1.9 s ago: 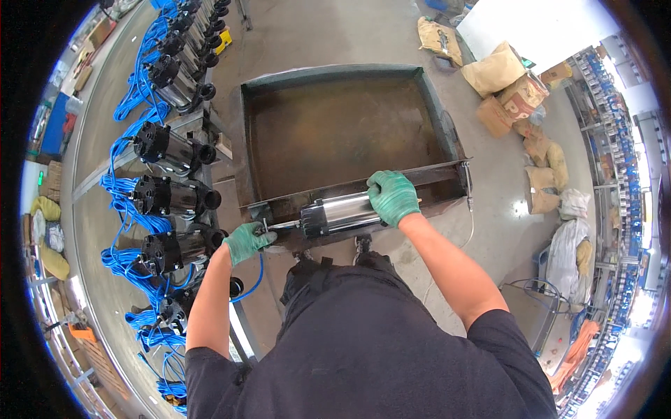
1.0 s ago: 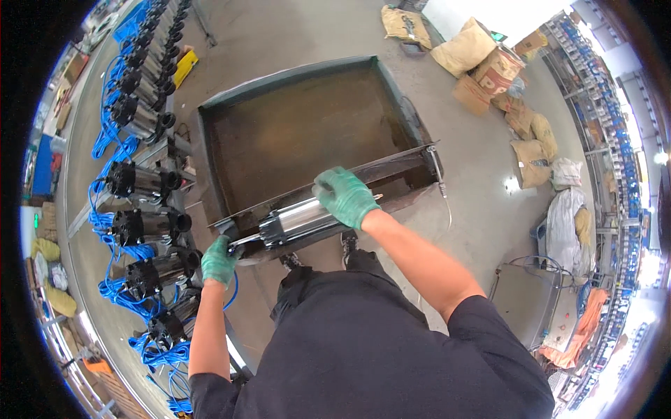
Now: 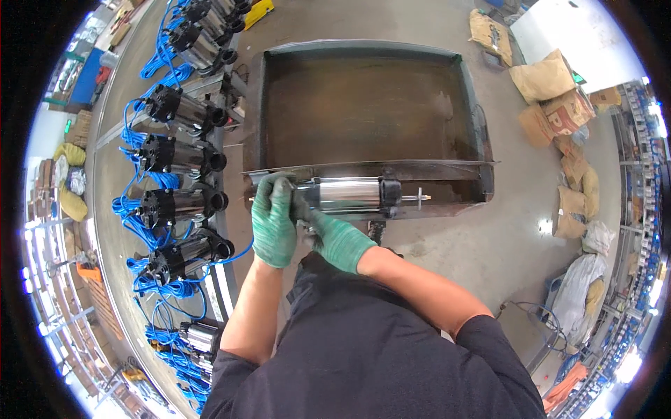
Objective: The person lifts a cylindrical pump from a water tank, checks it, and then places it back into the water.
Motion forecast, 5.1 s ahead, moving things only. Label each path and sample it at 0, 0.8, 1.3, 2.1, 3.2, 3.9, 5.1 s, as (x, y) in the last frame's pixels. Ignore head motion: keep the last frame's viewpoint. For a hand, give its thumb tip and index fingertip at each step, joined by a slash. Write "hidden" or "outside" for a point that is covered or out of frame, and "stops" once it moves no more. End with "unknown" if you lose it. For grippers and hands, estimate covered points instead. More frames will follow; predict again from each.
steel cylindrical pump with blue cable: (348, 195) (348, 197) (347, 196) (347, 197) (347, 197) (397, 131) (352, 127)
metal tube fitting: (273, 201) (277, 202) (279, 202) (270, 202) (270, 202) (308, 121) (301, 128)
metal air nozzle with hose: (307, 222) (248, 233) (246, 232) (279, 212) hidden (494, 191) (494, 191)
left hand: (277, 183)/(288, 180) (249, 186)/(254, 199) (254, 187)/(257, 200) (242, 155)/(254, 160) (296, 250)/(293, 244) (257, 206)/(260, 205) (282, 145)/(276, 159)
right hand: (308, 238)/(302, 214) (374, 183)/(373, 177) (375, 183)/(372, 177) (329, 223)/(329, 196) (450, 193)/(458, 177) (445, 121)/(445, 120) (391, 121)/(391, 107)

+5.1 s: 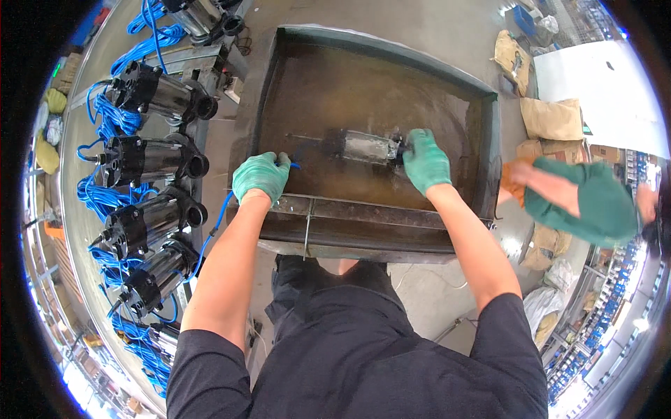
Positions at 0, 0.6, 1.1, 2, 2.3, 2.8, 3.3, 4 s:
right hand: (411, 153)/(416, 137) (468, 181)/(469, 185) (464, 182)/(464, 189) stops

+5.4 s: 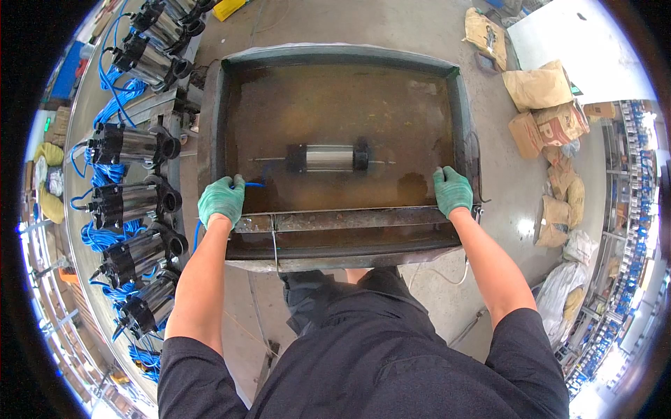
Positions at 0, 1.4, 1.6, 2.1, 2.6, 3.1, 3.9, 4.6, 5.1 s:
steel cylindrical pump with blue cable: (328, 158) (328, 158) (328, 158) (328, 158) (328, 158) (328, 158) (329, 158) (310, 238) (308, 259)
metal tube fitting: (269, 159) (269, 159) (269, 159) (269, 159) (269, 159) (269, 159) (271, 161) (232, 202) (231, 254)
left hand: (237, 175)/(231, 190) (237, 176)/(230, 189) (237, 175)/(230, 189) (237, 175)/(231, 188) (237, 175)/(231, 189) (241, 176)/(237, 190) (246, 171)/(245, 186) (136, 271)/(152, 292) (190, 313)/(198, 321)

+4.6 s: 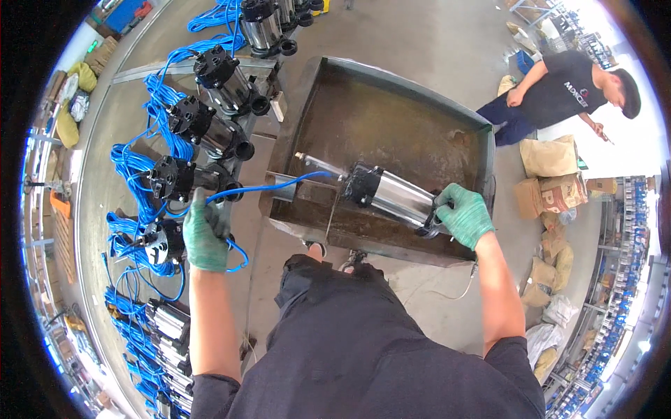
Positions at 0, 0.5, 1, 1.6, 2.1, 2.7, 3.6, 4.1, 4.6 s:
steel cylindrical pump with blue cable: (398, 200) (369, 230) (367, 228) (370, 229) (368, 228) (369, 227) (369, 229) (368, 228) (363, 222)
metal tube fitting: (321, 164) (296, 211) (291, 204) (303, 207) (301, 207) (299, 209) (297, 207) (284, 186) (282, 188)
left hand: (198, 188)/(204, 216) (210, 264)/(214, 276) (278, 223)/(269, 197) (291, 191)/(288, 200) (291, 194)/(292, 197) (287, 204)/(290, 198) (281, 191)/(280, 206) (265, 176)/(264, 194) (323, 224)/(319, 203)
right hand: (442, 208)/(442, 204) (401, 228)/(404, 221) (398, 229)/(401, 218) (403, 228)/(404, 219) (400, 228)/(405, 217) (402, 227)/(405, 218) (404, 226)/(406, 220) (403, 226)/(405, 220) (433, 219)/(436, 214)

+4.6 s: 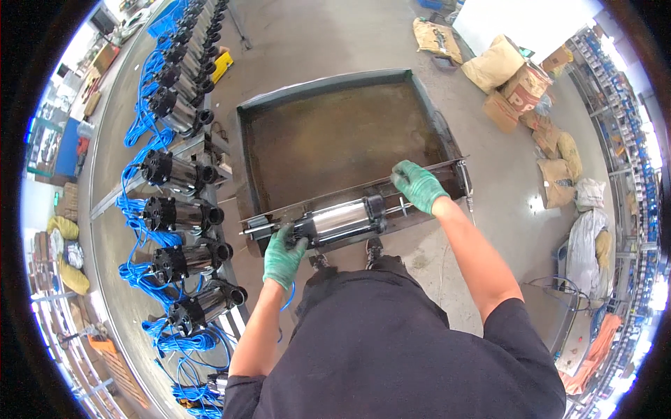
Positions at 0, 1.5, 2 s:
right hand: (394, 182)/(397, 177) (400, 218)/(392, 208) (394, 204)/(395, 216)

